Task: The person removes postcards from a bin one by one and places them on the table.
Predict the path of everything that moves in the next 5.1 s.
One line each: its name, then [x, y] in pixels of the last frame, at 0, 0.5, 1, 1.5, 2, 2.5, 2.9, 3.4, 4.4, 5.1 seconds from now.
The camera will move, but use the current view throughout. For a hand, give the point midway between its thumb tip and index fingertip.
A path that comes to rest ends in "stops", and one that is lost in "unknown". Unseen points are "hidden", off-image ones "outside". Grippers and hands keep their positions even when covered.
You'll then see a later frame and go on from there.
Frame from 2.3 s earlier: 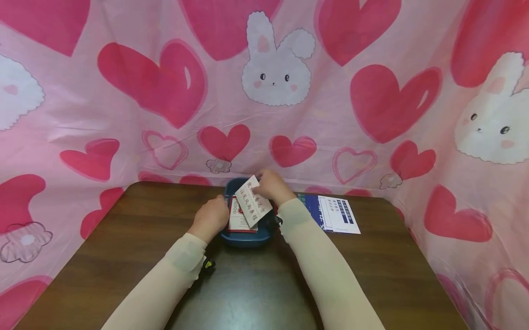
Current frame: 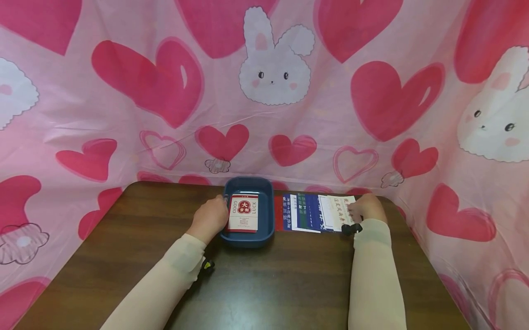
white postcard with red round emblem: [244, 214] [244, 214] [244, 214] [244, 214] [244, 214] [240, 216] [241, 217] [253, 204] [310, 188] [350, 203]
right hand: [354, 215] [356, 213] [347, 196] [298, 185] [247, 192] [241, 209] [243, 210] [253, 194] [315, 175] [357, 195]

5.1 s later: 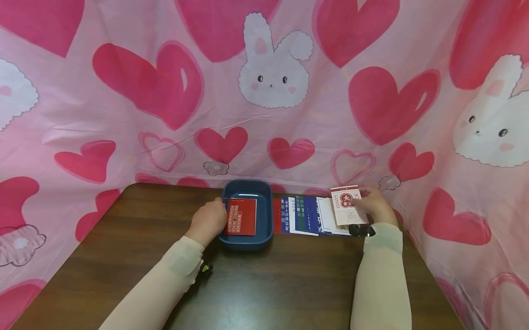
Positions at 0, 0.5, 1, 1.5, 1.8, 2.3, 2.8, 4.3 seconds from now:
white postcard with red round emblem: [348, 205] [346, 214] stops
red postcard with dense small text: [241, 216] [241, 216] [241, 216] [241, 216] [241, 216] [241, 216] [241, 216] [252, 199]
right hand: [355, 197] [354, 211] [353, 214] [356, 209] [337, 192] [283, 186] [240, 194] [255, 182]

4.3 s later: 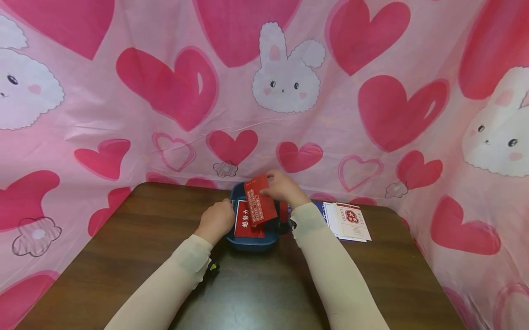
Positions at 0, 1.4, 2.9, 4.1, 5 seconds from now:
red postcard with dense small text: [260, 201] [354, 200] [361, 218] [356, 219] [356, 219]
right hand: [263, 184] [358, 189] [365, 217] [346, 191] [251, 199]

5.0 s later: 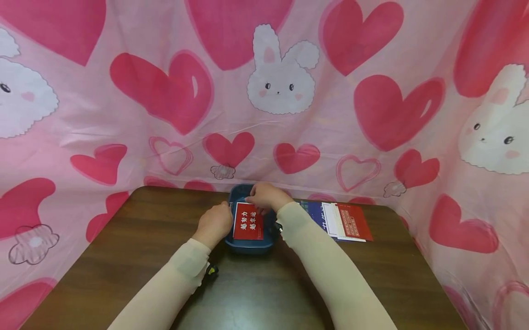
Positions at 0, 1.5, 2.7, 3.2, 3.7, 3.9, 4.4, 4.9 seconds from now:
red postcard with large white characters: [249, 221] [259, 203] [351, 205] [362, 215] [357, 221] stops
right hand: [248, 202] [262, 193] [359, 193] [372, 207] [367, 217] [367, 216] [367, 218] [339, 200]

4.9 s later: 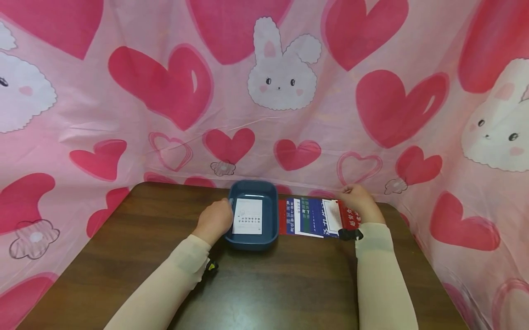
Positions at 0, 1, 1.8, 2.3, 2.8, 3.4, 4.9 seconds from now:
white postcard with small dark text: [248, 216] [248, 216] [245, 217] [250, 211] [279, 188] [339, 190] [359, 217]
right hand: [340, 197] [256, 192] [246, 211] [252, 197] [284, 172] [347, 179] [369, 216]

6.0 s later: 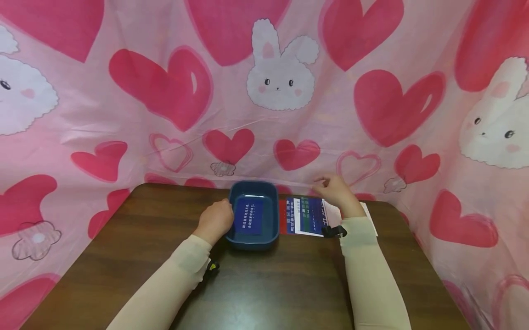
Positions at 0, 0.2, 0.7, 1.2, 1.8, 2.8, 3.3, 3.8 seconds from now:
blue postcard with two lines of white text: [248, 216] [248, 216] [248, 216] [247, 218] [250, 212] [300, 188] [338, 193] [359, 209]
right hand: [313, 184] [285, 185] [252, 199] [247, 205] [252, 200] [307, 177] [349, 184] [370, 203]

